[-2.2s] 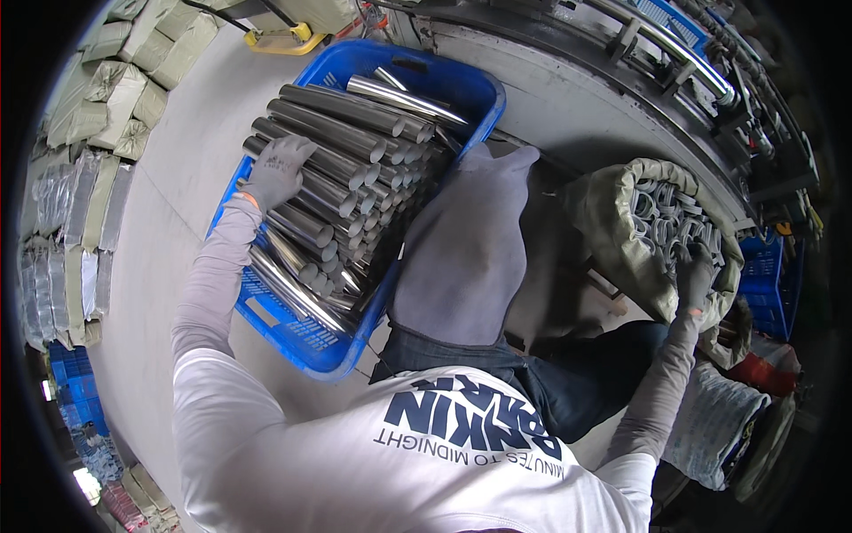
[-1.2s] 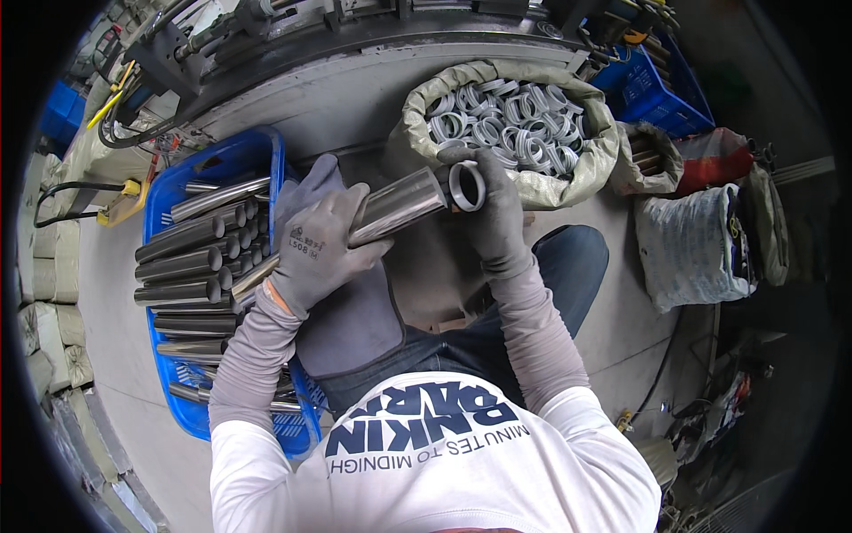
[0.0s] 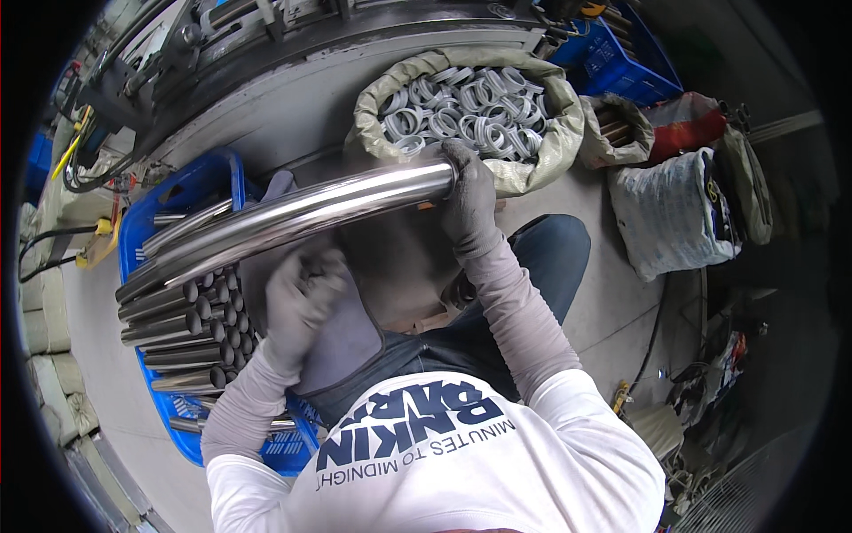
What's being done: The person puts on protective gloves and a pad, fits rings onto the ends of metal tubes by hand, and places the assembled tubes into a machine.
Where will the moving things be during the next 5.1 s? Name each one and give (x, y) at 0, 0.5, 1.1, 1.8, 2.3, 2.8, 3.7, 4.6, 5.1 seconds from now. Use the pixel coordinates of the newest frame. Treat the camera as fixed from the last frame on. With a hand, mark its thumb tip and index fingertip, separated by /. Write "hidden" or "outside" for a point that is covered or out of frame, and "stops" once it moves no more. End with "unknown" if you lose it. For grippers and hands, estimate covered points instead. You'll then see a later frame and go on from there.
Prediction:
shiny steel tube: (296, 216) (278, 206) (290, 250) (299, 248) (295, 253) (295, 250) outside outside hidden
gray plastic ring: (453, 176) (439, 186) (204, 321) (205, 312) (200, 311) (201, 318) (195, 23) hidden hidden
gray plastic ring: hidden hidden (485, 129) (416, 178) (393, 197) (390, 191) outside outside hidden
gray plastic ring: hidden hidden hidden hidden hidden hidden (503, 127) (498, 118) (431, 153)
left hand: (333, 279)/(325, 245) (208, 217)/(223, 176) (323, 258)/(308, 215) (336, 250)/(319, 209) (342, 250)/(329, 206) (325, 261)/(312, 202) outside (155, 301)/(144, 279) (169, 331)/(155, 301)
right hand: (433, 172)/(432, 154) (431, 163)/(414, 160) (484, 141)/(490, 114) (422, 155)/(393, 158) (395, 170)/(370, 175) (389, 160)/(380, 156) (500, 135)/(505, 108) (508, 106)/(488, 87) (439, 135)/(410, 132)

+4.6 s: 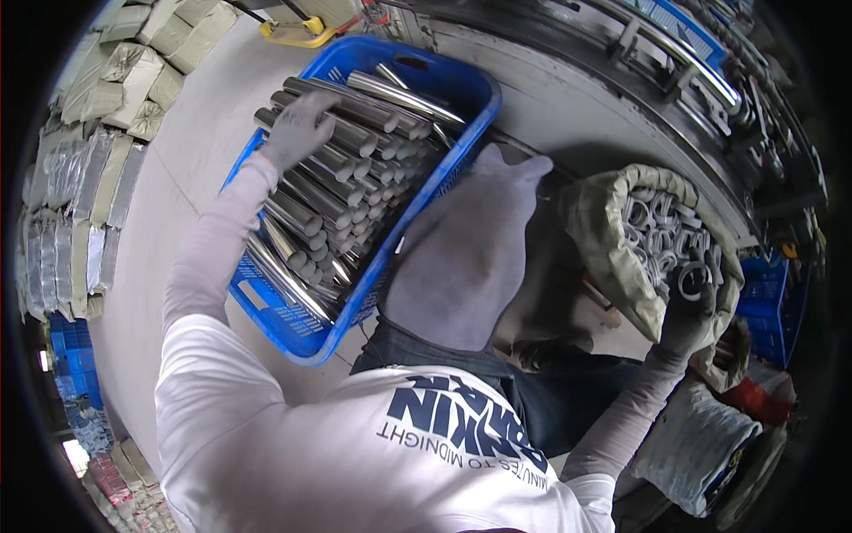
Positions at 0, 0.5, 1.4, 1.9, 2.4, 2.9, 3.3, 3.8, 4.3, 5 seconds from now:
shiny steel tube: (304, 141) (303, 142) (520, 244) (543, 231) (596, 102) (549, 242) (551, 244) (546, 243) (548, 244) (533, 235)
gray plastic ring: (694, 281) (647, 263) (605, 282) (609, 275) (535, 217) (417, 187) (417, 189) (414, 185) (419, 183) (396, 186)
gray plastic ring: hidden hidden hidden hidden (690, 303) (677, 295) (655, 285) (638, 281) (638, 292) (638, 278)
left hand: (330, 121)/(339, 97) (309, 153)/(326, 121) (544, 272)/(561, 245) (560, 315)/(599, 282) (545, 142)/(563, 103) (533, 257)/(560, 219) (531, 257)/(559, 221) (533, 261)/(559, 226) (537, 262)/(561, 228) (503, 245)/(533, 204)
right hand: (708, 282)/(706, 254) (662, 257)/(650, 235) (622, 265)/(607, 245) (618, 260)/(612, 249) (677, 284)/(693, 288) (694, 307)/(689, 277) (644, 281)/(657, 254) (645, 286)/(639, 245) (641, 276)/(631, 254) (681, 291)/(700, 275)

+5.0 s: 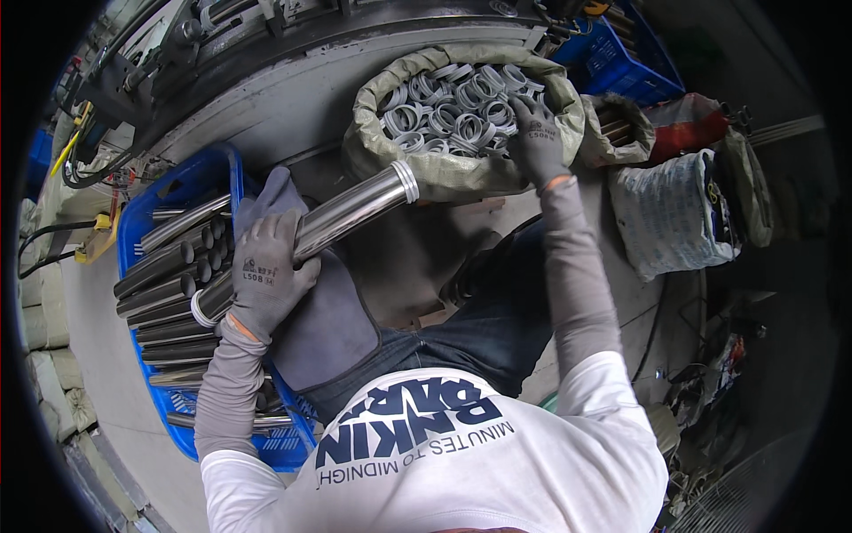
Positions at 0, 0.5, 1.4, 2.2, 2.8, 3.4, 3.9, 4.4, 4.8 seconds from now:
shiny steel tube: (301, 243) (298, 242) outside outside hidden hidden hidden hidden hidden
shiny steel tube: hidden hidden hidden hidden (167, 372) (303, 258) (299, 256) (251, 179) (303, 222)
gray plastic ring: (201, 309) (201, 309) (187, 22) hidden hidden hidden hidden hidden hidden
gray plastic ring: (405, 181) (403, 186) outside outside hidden hidden hidden hidden hidden
gray plastic ring: hidden hidden (493, 146) (481, 150) (416, 175) (406, 203) (400, 209) (420, 177) (211, 302)
left hand: (308, 263)/(295, 213) (306, 265)/(295, 215) outside (179, 321)/(171, 294) (180, 376)/(161, 354) (340, 260)/(330, 210) (350, 255)/(338, 204) (267, 211)/(221, 168) (315, 240)/(299, 184)
right hand: (507, 130)/(510, 103) (533, 115)/(526, 100) (494, 140)/(480, 122) (480, 147)/(467, 121) (422, 156)/(395, 153) (393, 196)/(378, 181) (398, 181)/(380, 184) (431, 146)/(424, 134) (487, 140)/(489, 118)

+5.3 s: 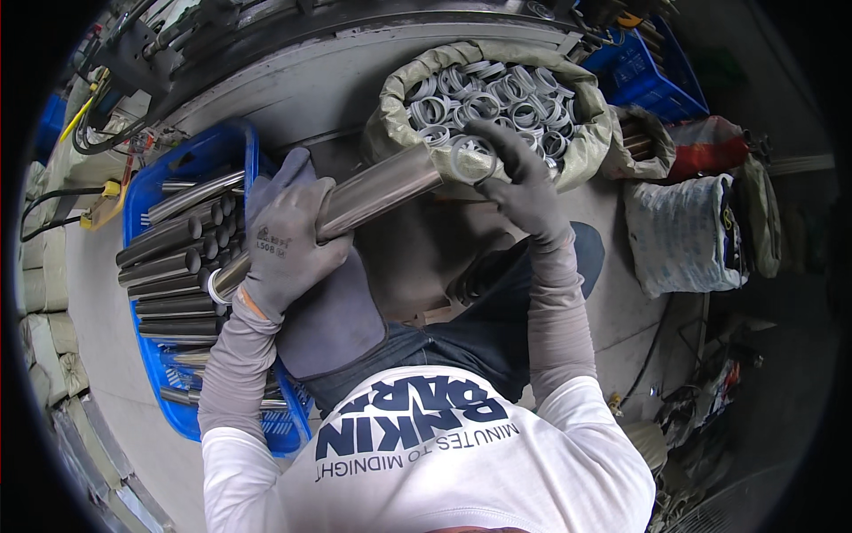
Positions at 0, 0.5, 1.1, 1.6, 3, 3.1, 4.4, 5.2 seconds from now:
shiny steel tube: (324, 220) (330, 222) (320, 227) (321, 226) outside outside outside outside
shiny steel tube: hidden hidden hidden hidden hidden hidden (205, 375) (225, 380)
gray plastic ring: (217, 286) (216, 287) (212, 283) (211, 290) outside outside hidden hidden
gray plastic ring: (473, 160) (449, 172) (434, 184) (440, 175) outside outside outside hidden
gray plastic ring: hidden hidden hidden (522, 139) (513, 156) (516, 157) (487, 154) (487, 161)
left hand: (339, 233)/(330, 184) (348, 238)/(343, 190) (353, 241)/(345, 193) (331, 247)/(319, 202) outside outside (211, 381)/(199, 350) (255, 386)/(239, 363)
right hand: (485, 187)/(476, 121) (456, 147)/(435, 126) (436, 153)/(416, 154) (517, 154)/(523, 141) (518, 163)/(512, 132) (517, 162)/(512, 130) (504, 141)/(476, 121) (466, 177)/(479, 143)

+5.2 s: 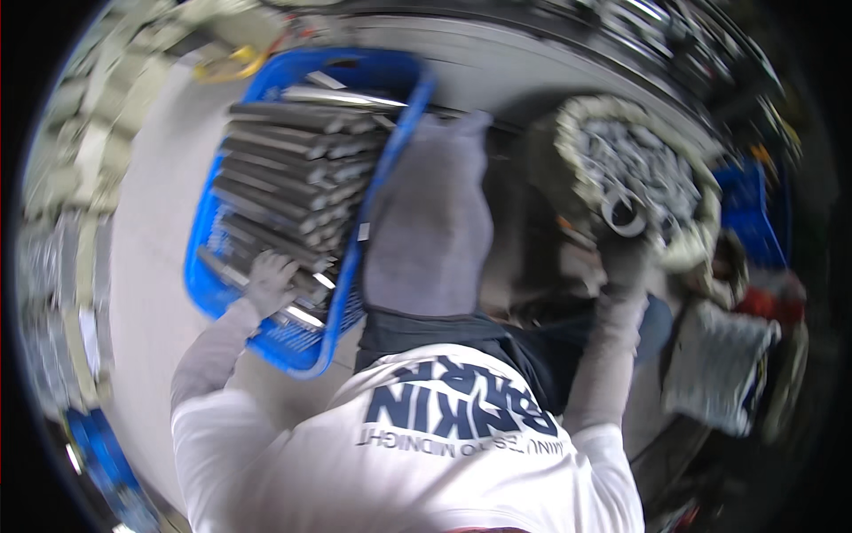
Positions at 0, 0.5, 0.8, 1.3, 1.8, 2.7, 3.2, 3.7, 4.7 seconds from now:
shiny steel tube: (270, 273) (449, 198) (455, 195) (447, 193) (453, 42) (487, 187) (474, 191) (465, 183) (539, 79)
gray plastic ring: (624, 212) (571, 207) (562, 212) (551, 216) (549, 174) (361, 172) (354, 170) (331, 189) (405, 36)
gray plastic ring: hidden hidden hidden hidden hidden (590, 211) (576, 212) (572, 189) (635, 128)
left hand: (295, 294)/(295, 265) (486, 226)/(507, 176) (500, 225)/(517, 176) (516, 235)/(536, 190) (441, 68)/(449, 26) (508, 210)/(515, 176) (506, 214)/(511, 184) (465, 209)/(482, 159) (525, 95)/(555, 58)
right hand: (603, 216)/(625, 194) (596, 186)/(562, 179) (562, 199)/(556, 182) (562, 196)/(550, 189) (612, 187)/(626, 170) (591, 219)/(601, 177) (599, 192)/(583, 181) (622, 189)/(638, 182) (685, 220)/(669, 189)

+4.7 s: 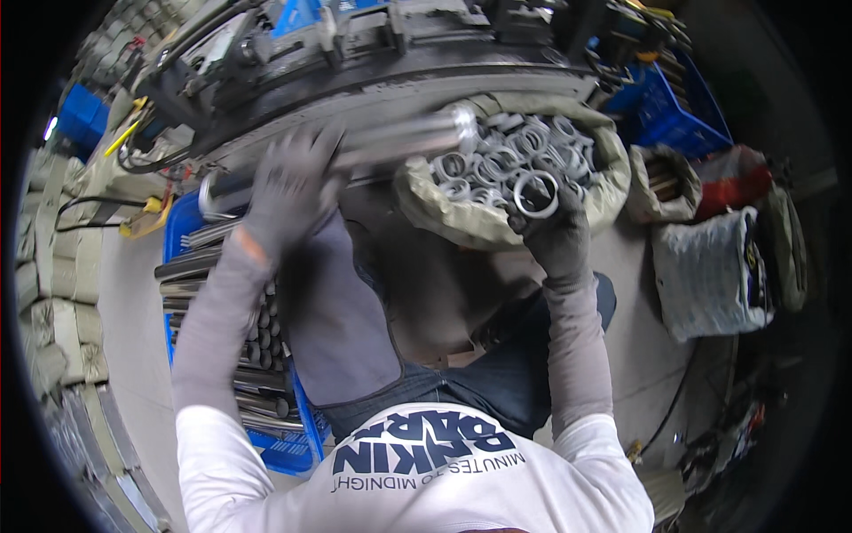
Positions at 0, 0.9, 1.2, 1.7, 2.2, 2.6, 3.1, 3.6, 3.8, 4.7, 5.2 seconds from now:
shiny steel tube: (335, 153) (388, 21) outside outside hidden hidden hidden hidden hidden hidden hidden
shiny steel tube: hidden hidden hidden (277, 427) (254, 391) (337, 287) (333, 281) (331, 224) (263, 201) (360, 271) (371, 272)
gray plastic ring: (463, 129) (454, 22) outside outside hidden hidden hidden hidden hidden hidden hidden
gray plastic ring: (535, 193) (539, 206) (556, 196) (519, 201) (465, 227) (442, 244) (435, 245) (484, 219) (430, 224) (251, 320) (253, 311)
gray plastic ring: hidden hidden hidden hidden hidden hidden hidden hidden hidden (524, 201) (485, 240)
left hand: (336, 174)/(339, 123) (313, 115)/(321, 81) (235, 377)/(230, 354) (300, 442)/(300, 421) (259, 411)/(256, 383) (370, 294)/(372, 245) (387, 285)/(379, 244) (352, 285)/(343, 251) (285, 231)/(263, 192) (366, 294)/(360, 246) (378, 291)/(374, 248)
right hand: (565, 187)/(534, 164) (549, 195)/(532, 178) (574, 184)/(550, 168) (519, 202)/(513, 175) (484, 204)/(451, 194) (439, 232)/(426, 217) (434, 226)/(419, 223) (476, 198)/(458, 195) (455, 175)/(443, 171) (545, 185)/(518, 172) (485, 227)/(464, 210)

